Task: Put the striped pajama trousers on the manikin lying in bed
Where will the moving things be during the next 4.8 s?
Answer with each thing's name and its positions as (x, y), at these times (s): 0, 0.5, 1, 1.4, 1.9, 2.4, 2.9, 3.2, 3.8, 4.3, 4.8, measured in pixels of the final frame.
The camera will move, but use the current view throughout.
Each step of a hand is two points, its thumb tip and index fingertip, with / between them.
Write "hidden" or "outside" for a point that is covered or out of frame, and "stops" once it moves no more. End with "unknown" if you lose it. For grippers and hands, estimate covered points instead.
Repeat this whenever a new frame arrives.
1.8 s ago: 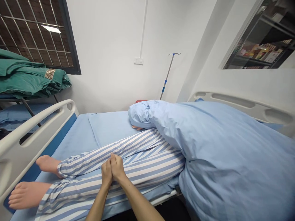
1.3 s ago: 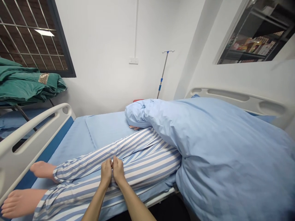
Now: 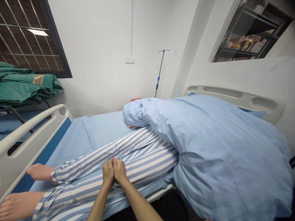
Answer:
left hand: (111, 158)/(114, 165) (116, 151)/(115, 160) (117, 155)/(119, 163) (116, 155)/(120, 162) (121, 148)/(122, 157) (121, 153)/(124, 162) (123, 153)/(127, 159) (126, 147)/(128, 156) (126, 152)/(129, 161) (128, 151)/(133, 157) (132, 143)/(133, 153)
right hand: (114, 156)/(111, 165) (121, 152)/(117, 161) (120, 151)/(117, 160) (118, 155)/(116, 161) (127, 150)/(122, 159) (127, 149)/(125, 158) (127, 151)/(125, 159) (133, 149)/(128, 156) (133, 148)/(131, 157) (132, 148)/(131, 157) (139, 147)/(135, 154)

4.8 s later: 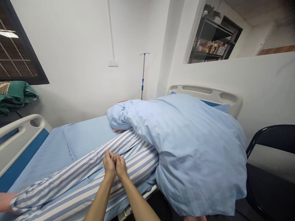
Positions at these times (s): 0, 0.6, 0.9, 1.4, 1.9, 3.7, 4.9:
left hand: (109, 151)/(111, 162) (109, 159)/(113, 168) (113, 158)/(119, 163) (115, 151)/(116, 161) (116, 157)/(118, 165) unknown
right hand: (118, 153)/(114, 162) (115, 155)/(115, 164) (114, 154)/(114, 164) (121, 151)/(121, 161) (121, 152)/(121, 161) (123, 145)/(123, 154) (126, 145)/(128, 153)

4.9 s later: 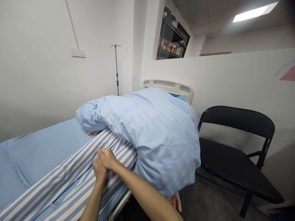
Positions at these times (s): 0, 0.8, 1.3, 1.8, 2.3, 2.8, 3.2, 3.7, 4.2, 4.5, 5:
left hand: (100, 154)/(106, 156) (104, 146)/(106, 154) (106, 149)/(112, 154) (107, 144)/(109, 152) (111, 147)/(114, 153) (113, 146)/(117, 150) (116, 141)/(118, 149) (117, 142)/(121, 149) (117, 142)/(122, 149) (100, 155)/(101, 166) outside
right hand: (100, 149)/(102, 159) (111, 145)/(110, 154) (106, 146)/(106, 154) (112, 144)/(109, 153) (116, 141)/(113, 150) (113, 143)/(113, 150) (120, 139)/(118, 147) (121, 138)/(118, 145) (121, 141)/(119, 148) (120, 144)/(119, 148) (120, 145)/(121, 145)

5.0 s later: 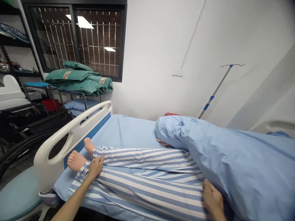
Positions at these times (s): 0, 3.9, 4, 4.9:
right hand: (204, 179)/(200, 179) (108, 159)/(104, 163) (110, 157)/(105, 163) (111, 154)/(108, 162)

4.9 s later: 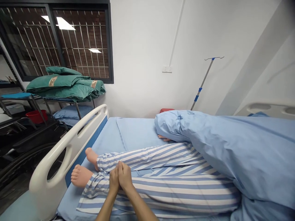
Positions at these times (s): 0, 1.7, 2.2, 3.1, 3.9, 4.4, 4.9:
left hand: (119, 166)/(121, 169) (125, 165)/(127, 170) (129, 156)/(127, 167) (129, 163)/(132, 171) (133, 161)/(132, 172) (136, 163)/(138, 173) (136, 159)/(136, 170)
right hand: (120, 161)/(117, 171) (128, 163)/(124, 171) (133, 162)/(127, 170) (132, 161)/(129, 171) (138, 162)/(135, 170) (137, 157)/(136, 166) (141, 162)/(137, 170)

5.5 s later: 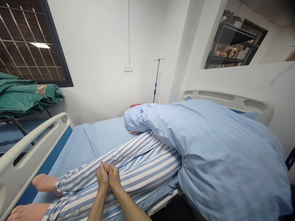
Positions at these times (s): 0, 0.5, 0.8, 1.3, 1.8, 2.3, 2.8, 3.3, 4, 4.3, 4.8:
left hand: (103, 162)/(104, 172) (108, 168)/(112, 175) (110, 169)/(115, 177) (111, 159)/(112, 171) (112, 162)/(112, 172) (119, 164)/(123, 171) (121, 162)/(123, 170) (118, 158)/(120, 168) (126, 163)/(130, 168) (127, 159)/(129, 168) (125, 154)/(126, 165)
right hand: (109, 164)/(106, 168) (110, 163)/(111, 172) (110, 161)/(112, 171) (117, 163)/(114, 173) (117, 163)/(116, 172) (119, 157)/(119, 167) (122, 161)/(119, 170) (124, 159)/(121, 169) (126, 159)/(126, 168) (128, 160)/(127, 169) (131, 158)/(127, 167)

